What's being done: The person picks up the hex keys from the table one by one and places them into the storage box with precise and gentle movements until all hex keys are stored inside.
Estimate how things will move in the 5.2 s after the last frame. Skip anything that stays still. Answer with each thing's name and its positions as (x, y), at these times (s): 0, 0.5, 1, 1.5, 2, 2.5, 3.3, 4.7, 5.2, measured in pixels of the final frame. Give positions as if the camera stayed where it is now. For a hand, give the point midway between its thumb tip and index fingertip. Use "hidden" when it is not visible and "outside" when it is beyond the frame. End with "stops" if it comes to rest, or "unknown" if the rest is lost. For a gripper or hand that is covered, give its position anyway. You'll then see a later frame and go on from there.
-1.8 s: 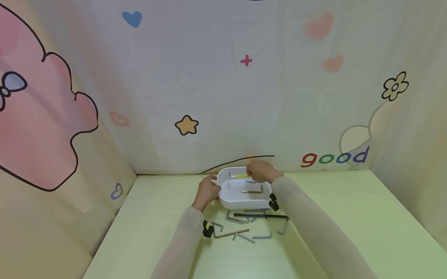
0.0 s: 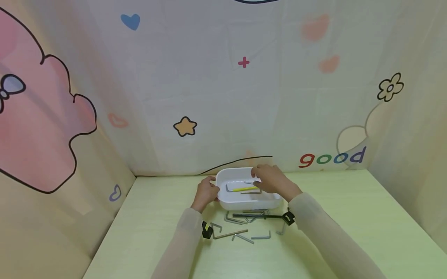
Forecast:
long black hex key: (259, 215) (259, 215) (259, 215) (259, 215) (259, 215) (258, 216) (260, 221) (259, 216) (256, 206)
right hand: (253, 179) (256, 185) (259, 193) (259, 204) (261, 214) (263, 213) (266, 215) (265, 210) (263, 201)

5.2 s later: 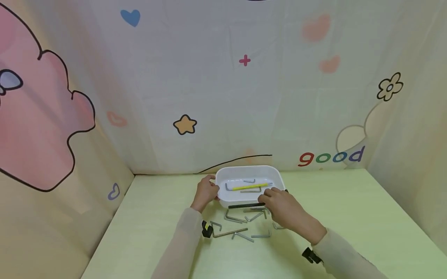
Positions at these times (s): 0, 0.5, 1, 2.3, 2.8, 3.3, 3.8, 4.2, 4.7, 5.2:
long black hex key: (256, 205) (256, 193) (252, 183) (246, 174) (246, 178) (248, 186) stops
right hand: (263, 200) (262, 190) (259, 181) (251, 173) (251, 176) (247, 172) (246, 175) (244, 183) (246, 198) (248, 211)

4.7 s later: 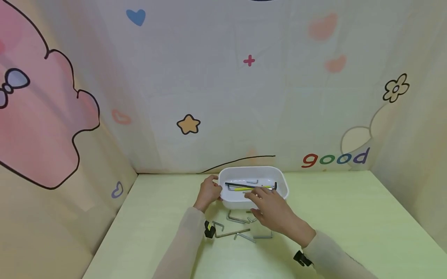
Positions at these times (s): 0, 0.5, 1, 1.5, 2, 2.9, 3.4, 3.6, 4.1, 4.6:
small silver hex key: (259, 216) (259, 216) (259, 216) (259, 216) (256, 223) (255, 224) (254, 222) (253, 223) (254, 212) (257, 198)
right hand: (249, 199) (251, 212) (254, 214) (258, 216) (258, 217) (260, 216) (259, 215) (257, 215) (258, 206) (261, 196)

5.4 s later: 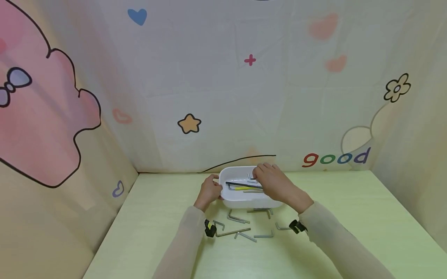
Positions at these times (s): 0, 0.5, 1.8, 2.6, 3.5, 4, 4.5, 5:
right hand: (259, 177) (255, 171) (250, 171) (252, 176) (258, 194) (258, 209) (259, 220) (262, 227)

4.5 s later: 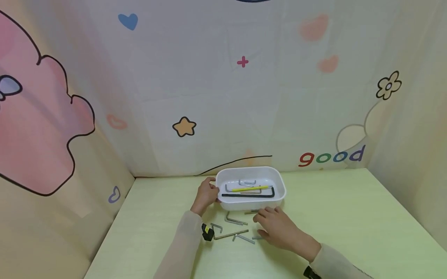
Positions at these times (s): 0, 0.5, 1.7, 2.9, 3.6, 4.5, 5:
silver hex key: (258, 238) (258, 238) (258, 234) (257, 211) (254, 197) (248, 177) (242, 169)
right hand: (257, 221) (260, 228) (263, 225) (264, 208) (261, 195) (254, 177) (246, 168)

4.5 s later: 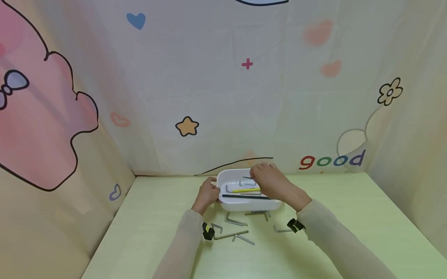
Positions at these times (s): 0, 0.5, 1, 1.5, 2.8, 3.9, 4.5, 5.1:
silver hex key: (249, 177) (244, 169) (242, 171) (242, 175) (245, 186) stops
right hand: (255, 178) (248, 169) (247, 170) (246, 174) (246, 175) (243, 194) (241, 213) (241, 230)

